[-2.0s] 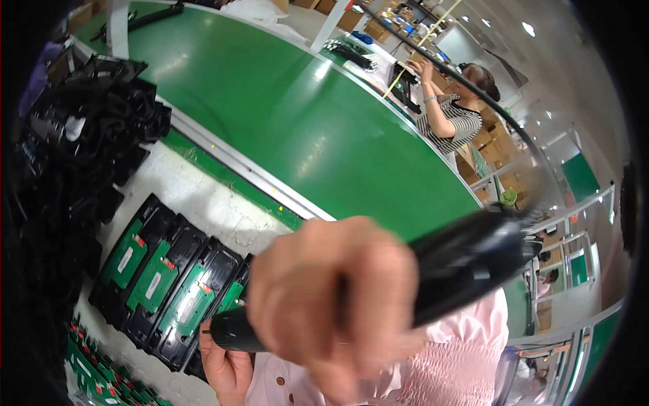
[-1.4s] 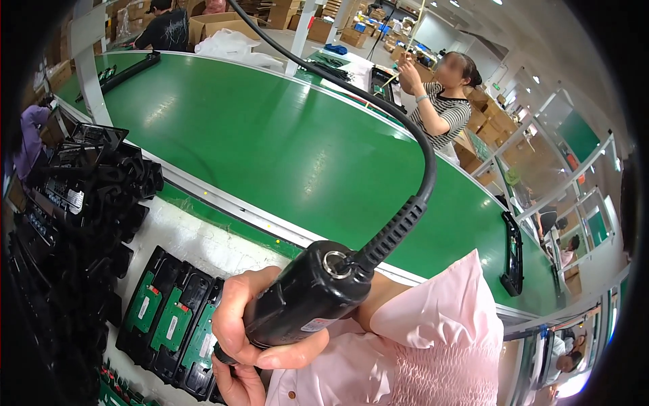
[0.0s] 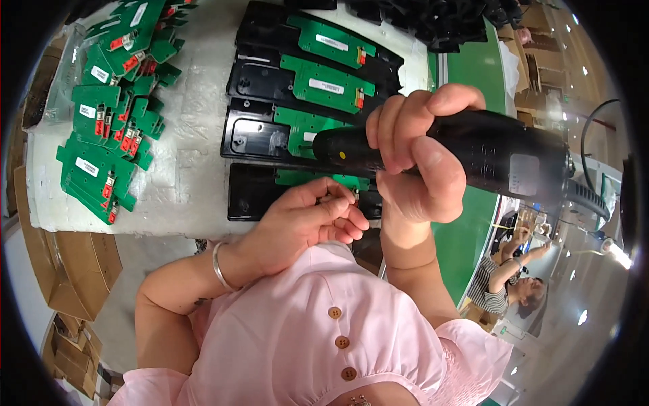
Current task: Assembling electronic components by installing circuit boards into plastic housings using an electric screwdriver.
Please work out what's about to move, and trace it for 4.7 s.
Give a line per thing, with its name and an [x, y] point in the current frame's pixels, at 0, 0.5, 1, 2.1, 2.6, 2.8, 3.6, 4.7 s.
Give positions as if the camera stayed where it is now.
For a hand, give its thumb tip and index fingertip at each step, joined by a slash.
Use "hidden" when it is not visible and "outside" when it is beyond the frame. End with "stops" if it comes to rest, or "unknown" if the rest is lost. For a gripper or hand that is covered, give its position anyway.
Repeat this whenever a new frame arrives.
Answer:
black electric screwdriver: [446, 150] [434, 167] [472, 198] [479, 223] [459, 140] [456, 133] [502, 234] [460, 111]
handful of small black screws: [324, 200] [316, 204] [318, 194] hidden [334, 217] hidden hidden [312, 194]
left hand: [347, 204]/[357, 207] [346, 203]/[358, 199] [348, 192]/[359, 185] [326, 158]/[338, 166] [339, 191]/[362, 201] [341, 193]/[356, 205] [328, 161]/[342, 161] [338, 192]/[347, 198]
right hand: [427, 142]/[440, 89] [390, 162]/[417, 119] [483, 220]/[513, 183] [518, 271]/[549, 244] [445, 132]/[470, 95] [427, 125]/[454, 91] [539, 286]/[571, 261] [426, 97]/[437, 63]

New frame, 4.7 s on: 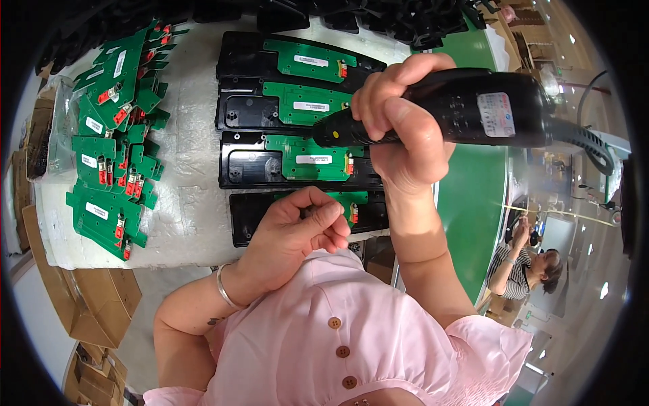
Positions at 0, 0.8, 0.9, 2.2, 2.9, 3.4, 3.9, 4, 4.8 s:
black electric screwdriver: [436, 114] [524, 263] [511, 279] [425, 123] [367, 88] [440, 165] [489, 225] [480, 220] [405, 57]
handful of small black screws: [306, 212] hidden hidden [305, 213] [291, 213] [282, 194] [289, 195] [290, 195] [299, 195]
left hand: [330, 207]/[341, 212] [270, 173]/[287, 156] [270, 171]/[301, 169] [331, 205]/[341, 209] [321, 217]/[328, 208] [304, 181]/[316, 171] [332, 169]/[345, 173] [313, 168]/[331, 181] [325, 182]/[339, 191]
right hand: [398, 105]/[404, 67] [498, 292]/[518, 250] [495, 295]/[509, 263] [408, 127]/[423, 66] [294, 97]/[297, 61] [517, 201]/[546, 162] [543, 279]/[559, 243] [530, 278]/[555, 238] [374, 55]/[370, 16]

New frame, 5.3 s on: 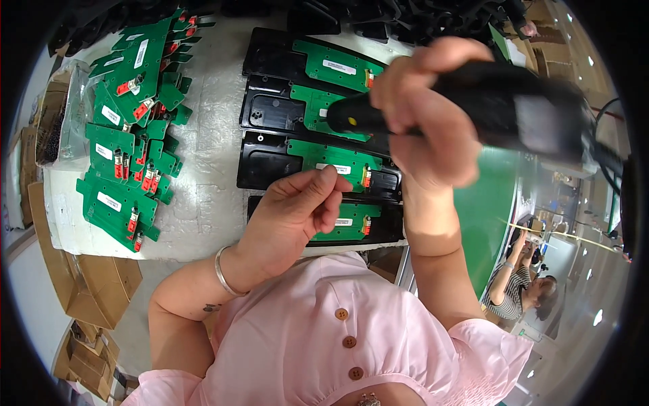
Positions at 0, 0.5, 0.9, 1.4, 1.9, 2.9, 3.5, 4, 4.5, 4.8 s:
black electric screwdriver: [456, 107] [498, 248] [495, 263] [460, 77] [443, 49] [542, 228] [512, 196] [470, 58] [456, 50] [449, 42]
handful of small black screws: [317, 196] [315, 185] [317, 183] [321, 179] [324, 176] hidden hidden [314, 154] [307, 139] [303, 137]
left hand: [327, 177]/[347, 191] [336, 174]/[347, 172] [338, 187]/[361, 192] [341, 181]/[366, 178] [334, 143]/[361, 145] [294, 128]/[316, 121] [360, 123]/[388, 113] [323, 129]/[345, 127] [331, 132]/[342, 131] [331, 131]/[340, 124]
right hand: [420, 98]/[431, 47] [534, 300]/[567, 273] [514, 321]/[556, 290] [438, 60]/[441, 29] [393, 42]/[401, 22] [531, 240]/[553, 194] [492, 171]/[508, 152] [430, 41]/[434, 13] [419, 38]/[423, 14] [394, 37]/[404, 21]

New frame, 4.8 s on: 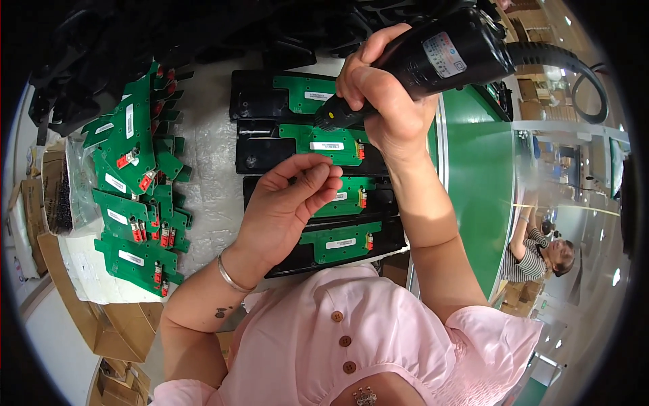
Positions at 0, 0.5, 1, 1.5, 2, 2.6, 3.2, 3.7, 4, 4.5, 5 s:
black electric screwdriver: [416, 69] [478, 213] [499, 207] [514, 233] [473, 157] [377, 66] [481, 206] [478, 250] [468, 166] [453, 151] [441, 149]
handful of small black screws: [294, 180] [293, 185] [291, 190] [285, 187] [316, 198] [304, 193] [319, 204] [330, 212] [337, 217] [324, 210] [316, 207]
left hand: [319, 170]/[326, 160] [304, 166]/[318, 160] [288, 158]/[303, 158] [281, 156]/[294, 155] [300, 166]/[337, 171] [334, 180]/[347, 181] [302, 166]/[314, 162] [315, 190]/[330, 191] [340, 186]/[366, 190] [350, 208]/[363, 199] [345, 201]/[355, 196]
right hand: [361, 75]/[368, 55] [521, 257]/[549, 223] [478, 248]/[514, 194] [468, 262]/[492, 233] [422, 148]/[448, 99] [326, 75]/[324, 42] [535, 249]/[570, 221] [500, 325]/[535, 283] [463, 157]/[479, 119] [423, 149]/[432, 107] [382, 145]/[403, 123]

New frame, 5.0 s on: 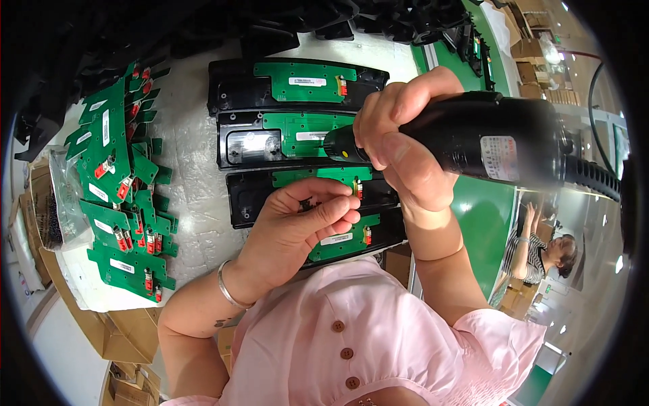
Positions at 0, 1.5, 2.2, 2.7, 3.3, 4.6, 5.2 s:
black electric screwdriver: [446, 137] [475, 143] [472, 145] [494, 255] [470, 118] [505, 267] [487, 266]
handful of small black screws: [306, 204] [331, 219] [306, 206] hidden hidden [303, 203] [315, 207]
left hand: [338, 197]/[349, 190] [333, 189]/[361, 190] [338, 202]/[352, 195] [319, 185]/[335, 185] [337, 189]/[359, 177] [321, 200]/[325, 192] [319, 194]/[320, 205]
right hand: [377, 134]/[400, 107] [443, 136]/[450, 97] [419, 141]/[443, 115] [508, 328]/[546, 290] [448, 103]/[462, 68] [516, 340]/[556, 296] [511, 339]/[545, 288]

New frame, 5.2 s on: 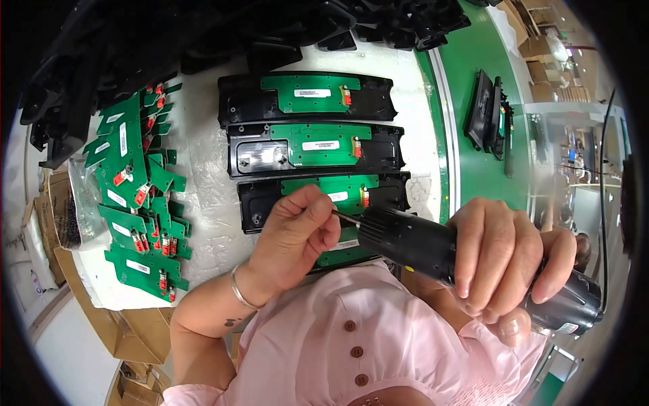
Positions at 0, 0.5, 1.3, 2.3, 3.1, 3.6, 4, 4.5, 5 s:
black electric screwdriver: [477, 266] [470, 121] [438, 69] [493, 134] [471, 97] [406, 32] [396, 65] [491, 244] [436, 99]
handful of small black screws: [318, 211] [328, 214] [305, 205] [339, 221] [314, 208] [310, 208] [302, 199] [317, 204] [331, 209]
left hand: [321, 199]/[322, 209] [323, 187]/[356, 185] [332, 195]/[341, 188] [332, 192]/[364, 193] [337, 199]/[344, 205] [337, 200]/[346, 192] [329, 189]/[338, 181] [302, 182]/[318, 180] [319, 176]/[352, 180]
right hand: [502, 342]/[540, 289] [459, 109]/[475, 70] [401, 65]/[407, 50] [479, 122]/[491, 92] [435, 92]/[441, 77] [365, 14]/[380, 2] [346, 62]/[356, 33] [524, 298]/[561, 257] [403, 88]/[406, 49]

